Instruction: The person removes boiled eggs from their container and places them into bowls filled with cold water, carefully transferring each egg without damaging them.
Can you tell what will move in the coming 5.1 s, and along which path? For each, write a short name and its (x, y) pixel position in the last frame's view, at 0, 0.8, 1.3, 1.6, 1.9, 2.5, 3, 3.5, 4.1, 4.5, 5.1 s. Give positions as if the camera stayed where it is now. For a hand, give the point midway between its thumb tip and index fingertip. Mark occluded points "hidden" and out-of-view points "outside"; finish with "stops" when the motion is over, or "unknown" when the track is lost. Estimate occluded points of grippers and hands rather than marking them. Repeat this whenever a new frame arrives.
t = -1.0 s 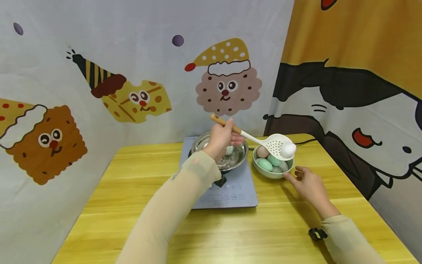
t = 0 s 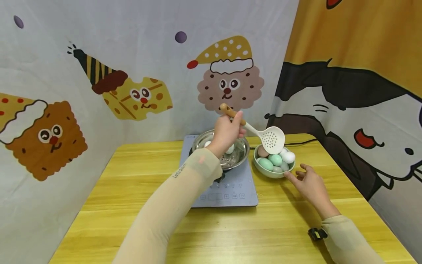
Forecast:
white slotted spoon with wooden handle: (255, 131) (217, 120) (192, 129) (205, 131) (211, 137) (199, 145) (196, 146) (197, 135) (232, 129) (247, 132) (255, 126)
grey egg: (230, 149) (230, 149) (230, 149) (230, 149) (233, 154) (233, 156) (230, 153) (231, 141) (262, 137) (276, 143) (283, 144)
left hand: (243, 115) (200, 107) (183, 122) (201, 128) (206, 131) (181, 129) (175, 132) (173, 122) (209, 113) (229, 113) (240, 109)

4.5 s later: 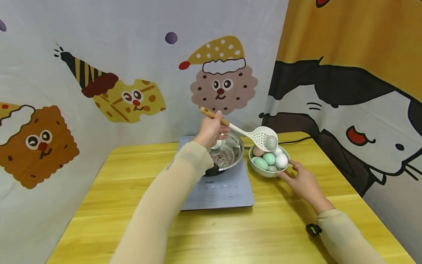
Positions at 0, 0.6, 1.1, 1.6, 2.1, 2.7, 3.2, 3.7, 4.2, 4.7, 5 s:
white slotted spoon with wooden handle: (241, 132) (249, 126) (249, 120) (228, 107) (168, 121) (180, 127) (186, 135) (187, 140) (186, 138) (189, 144) (189, 146)
grey egg: (271, 142) (277, 143) (284, 151) stops
white egg: (201, 149) (201, 149) (201, 149) (201, 149) (201, 149) (201, 149) (201, 153) (200, 161) (215, 165) (224, 163) (224, 159)
left hand: (223, 113) (233, 109) (236, 107) (209, 97) (152, 116) (170, 128) (176, 136) (178, 136) (170, 121) (166, 125) (166, 129)

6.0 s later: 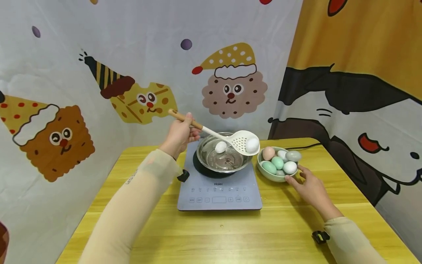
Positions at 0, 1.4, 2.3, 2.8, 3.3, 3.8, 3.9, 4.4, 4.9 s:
white slotted spoon with wooden handle: (217, 135) (246, 134) (246, 129) (187, 120) (193, 132) (208, 137) (210, 139) (203, 146) (196, 147)
white egg: (253, 144) (270, 154) (279, 167) stops
white egg: (221, 147) (221, 147) (221, 147) (221, 147) (221, 147) (236, 153) (237, 156) (237, 152) (227, 147)
left hand: (194, 117) (237, 110) (239, 107) (177, 106) (186, 116) (199, 118) (199, 120) (180, 131) (172, 137)

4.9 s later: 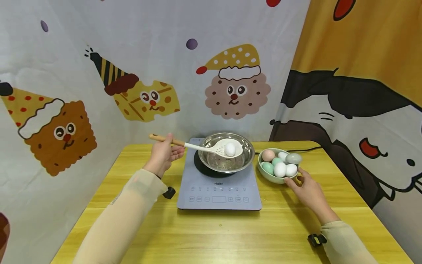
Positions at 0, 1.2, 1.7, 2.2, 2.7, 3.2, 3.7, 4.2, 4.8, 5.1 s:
white slotted spoon with wooden handle: (198, 147) (213, 140) (245, 138) (252, 135) (257, 132) (259, 127) (255, 123) (225, 113) (130, 158) (137, 167)
white egg: (230, 149) (240, 142) (277, 144) (282, 145) (286, 147) (287, 149) (275, 152) stops
left hand: (174, 137) (188, 129) (220, 125) (232, 121) (237, 117) (242, 113) (240, 111) (201, 100) (102, 163) (116, 176)

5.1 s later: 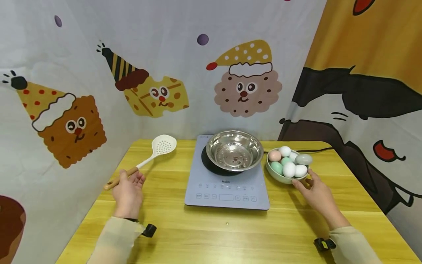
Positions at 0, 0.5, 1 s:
white slotted spoon with wooden handle: (145, 162) (157, 167) (150, 174)
left hand: (124, 170) (141, 173) (127, 200)

